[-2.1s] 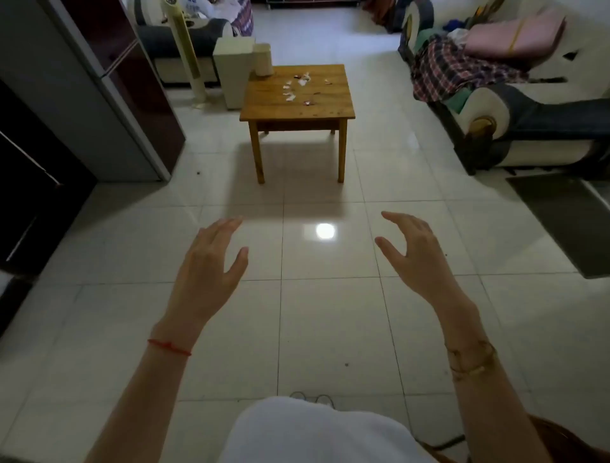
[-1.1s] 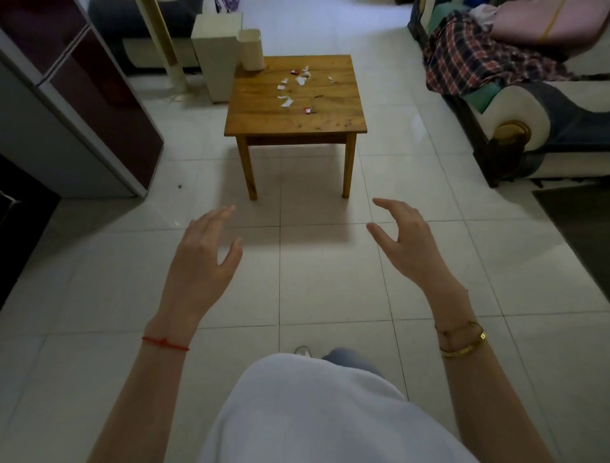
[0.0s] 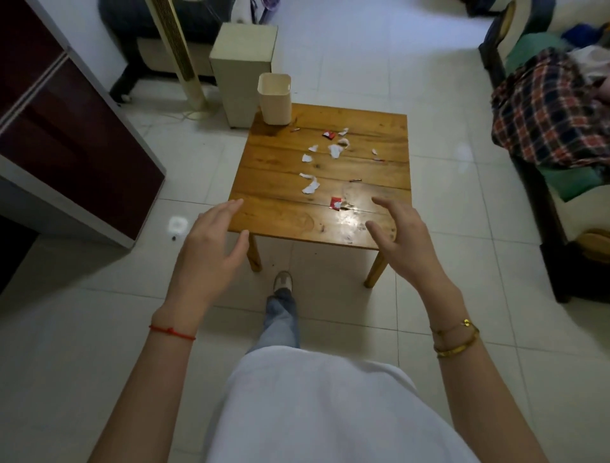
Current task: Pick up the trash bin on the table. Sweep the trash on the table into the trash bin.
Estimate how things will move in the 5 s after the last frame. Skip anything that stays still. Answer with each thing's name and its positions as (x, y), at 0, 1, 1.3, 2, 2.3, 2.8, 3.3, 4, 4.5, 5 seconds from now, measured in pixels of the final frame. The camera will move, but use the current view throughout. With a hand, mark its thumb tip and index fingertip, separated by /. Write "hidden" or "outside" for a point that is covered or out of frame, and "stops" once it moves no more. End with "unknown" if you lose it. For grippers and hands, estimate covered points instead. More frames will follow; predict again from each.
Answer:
cream plastic trash bin: (274, 98) (274, 98) (274, 98) (279, 100) (288, 121) (310, 174) (326, 228) (325, 266) (313, 266) (317, 262)
red candy wrapper: (336, 203) (336, 203) (336, 203) (336, 203) (336, 203) (336, 203) (336, 203) (334, 213) (316, 281) (317, 296)
left hand: (245, 231)/(239, 199) (255, 62)/(249, 54) (265, 81)/(256, 81) (262, 92)/(264, 94) (270, 107)/(270, 110) (291, 160)/(290, 160) (306, 220)/(308, 225) (308, 264)/(307, 263) (303, 262)/(301, 261) (302, 259)/(299, 258)
right hand: (369, 223)/(373, 200) (325, 71)/(331, 64) (323, 82)/(327, 77) (321, 96)/(325, 91) (328, 111)/(333, 107) (350, 157)/(354, 154) (356, 197)/(357, 193) (331, 214)/(332, 205) (325, 249)/(319, 247) (311, 192)/(313, 179)

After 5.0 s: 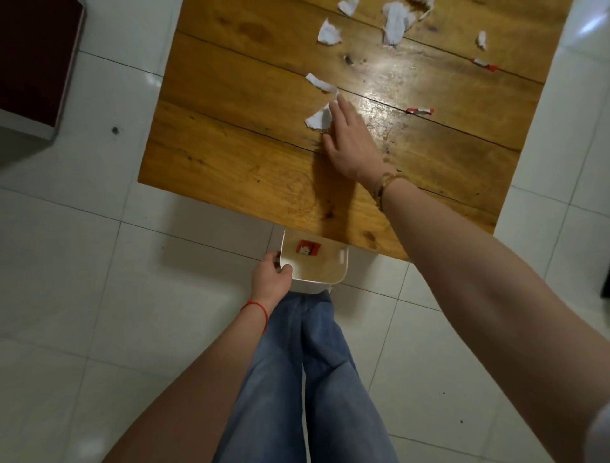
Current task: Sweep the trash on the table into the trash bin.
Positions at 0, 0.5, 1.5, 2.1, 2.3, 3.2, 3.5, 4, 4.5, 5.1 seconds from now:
cream plastic trash bin: (314, 261) (307, 268) (342, 269) (335, 304) (345, 333) outside outside outside outside outside
long torn white tissue: (321, 113) (306, 236) hidden hidden hidden hidden hidden hidden hidden hidden
thin red and white wrapper strip: (419, 111) (419, 111) (344, 206) (403, 195) stops
left hand: (287, 266)/(283, 255) (293, 270)/(288, 257) (316, 272)/(312, 260) (304, 314)/(296, 298) (308, 342)/(299, 318) outside/(605, 390) outside outside outside outside
right hand: (326, 134)/(336, 102) (319, 264)/(309, 242) (360, 221)/(354, 198) (387, 307)/(391, 280) (421, 361)/(427, 328) outside outside outside outside outside

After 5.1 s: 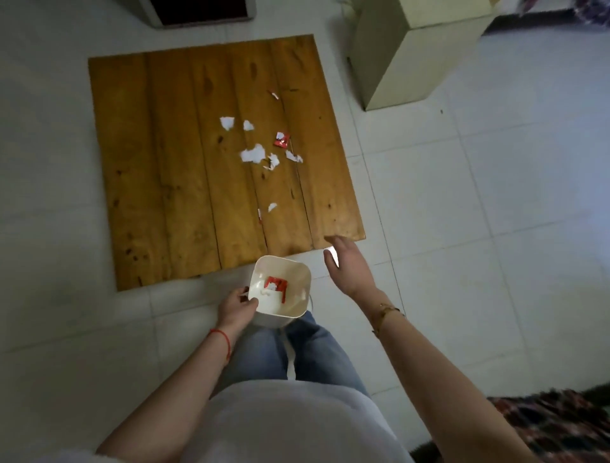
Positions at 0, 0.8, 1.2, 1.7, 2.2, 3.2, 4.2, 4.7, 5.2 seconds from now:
cream plastic trash bin: (279, 289) (275, 286) (264, 284) (276, 277) (278, 277) (277, 279) (273, 285) (278, 290) (321, 279)
crumpled white tissue wad: (273, 161) (273, 161) (273, 161) (273, 161) (273, 161) (245, 206) hidden hidden hidden
twisted white tissue scrap: (294, 157) (294, 157) (294, 157) (294, 157) (294, 157) (254, 212) hidden hidden hidden
left hand: (255, 300)/(253, 291) (258, 299)/(252, 292) (255, 293)/(250, 287) (259, 288)/(255, 281) (261, 286)/(255, 279) (260, 289)/(253, 282) (257, 301)/(252, 293) (257, 307)/(252, 294) (291, 287)/(285, 266)
right hand: (326, 250)/(328, 238) (264, 227)/(258, 207) (275, 280)/(261, 264) (278, 192)/(278, 170) (269, 212)/(263, 194) (258, 212)/(254, 196) (280, 267)/(277, 249) (297, 293)/(293, 276) (368, 293)/(371, 274)

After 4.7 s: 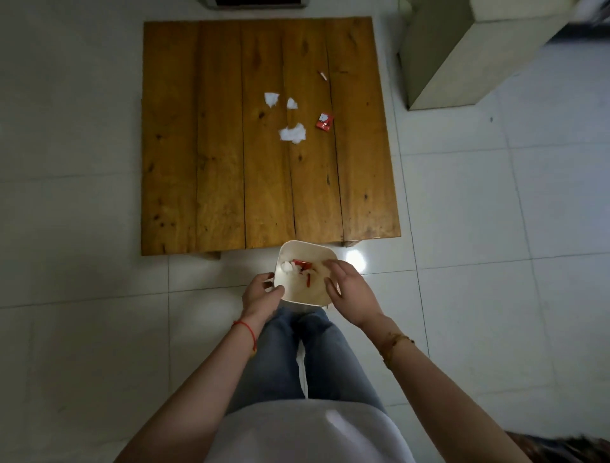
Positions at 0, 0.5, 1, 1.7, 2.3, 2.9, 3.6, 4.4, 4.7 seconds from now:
cream plastic trash bin: (305, 274) (357, 264) (492, 224) (574, 98) (504, 7) (459, 49) (407, 100) (398, 109) (400, 111)
red candy wrapper: (324, 121) (324, 121) (324, 121) (324, 121) (324, 121) (324, 121) (324, 121) (317, 129) (334, 138)
left hand: (281, 288)/(277, 275) (325, 267)/(319, 246) (465, 222)/(452, 205) (552, 110)/(540, 104) (502, 24)/(473, 34) (476, 64)/(455, 80) (423, 111)/(408, 125) (412, 118)/(400, 134) (417, 120)/(405, 135)
right hand: (326, 279)/(323, 261) (411, 285)/(415, 265) (589, 250)/(585, 233) outside outside outside (346, 65)/(326, 64) (353, 98)/(333, 103) (370, 104)/(350, 112)

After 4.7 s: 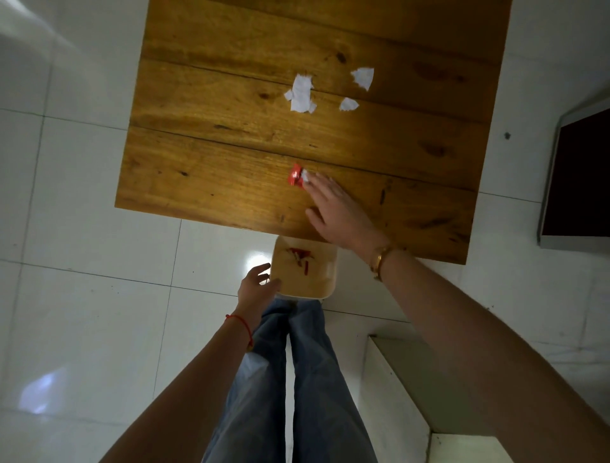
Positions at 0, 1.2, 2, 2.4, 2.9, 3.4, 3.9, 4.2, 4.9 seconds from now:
cream plastic trash bin: (304, 268) (304, 262) (298, 263) (283, 266) (287, 263) (288, 263) (284, 290) (295, 289) (295, 118)
red candy wrapper: (299, 176) (297, 284) stops
large white tissue piece: (300, 94) (300, 94) (300, 94) (300, 94) (300, 94) (281, 164) (300, 164) stops
left hand: (279, 284)/(270, 268) (281, 257)/(271, 253) (275, 265)/(265, 259) (269, 267)/(259, 260) (262, 269)/(253, 260) (265, 272)/(255, 263) (258, 308)/(251, 294) (262, 320)/(252, 299) (246, 140)/(239, 121)
right hand: (308, 208)/(306, 179) (347, 101)/(354, 78) (315, 200)/(313, 175) (288, 246)/(292, 212) (300, 147)/(306, 116) (284, 193)/(281, 170) (318, 287)/(324, 256) (341, 294)/(330, 289) (352, 134)/(344, 131)

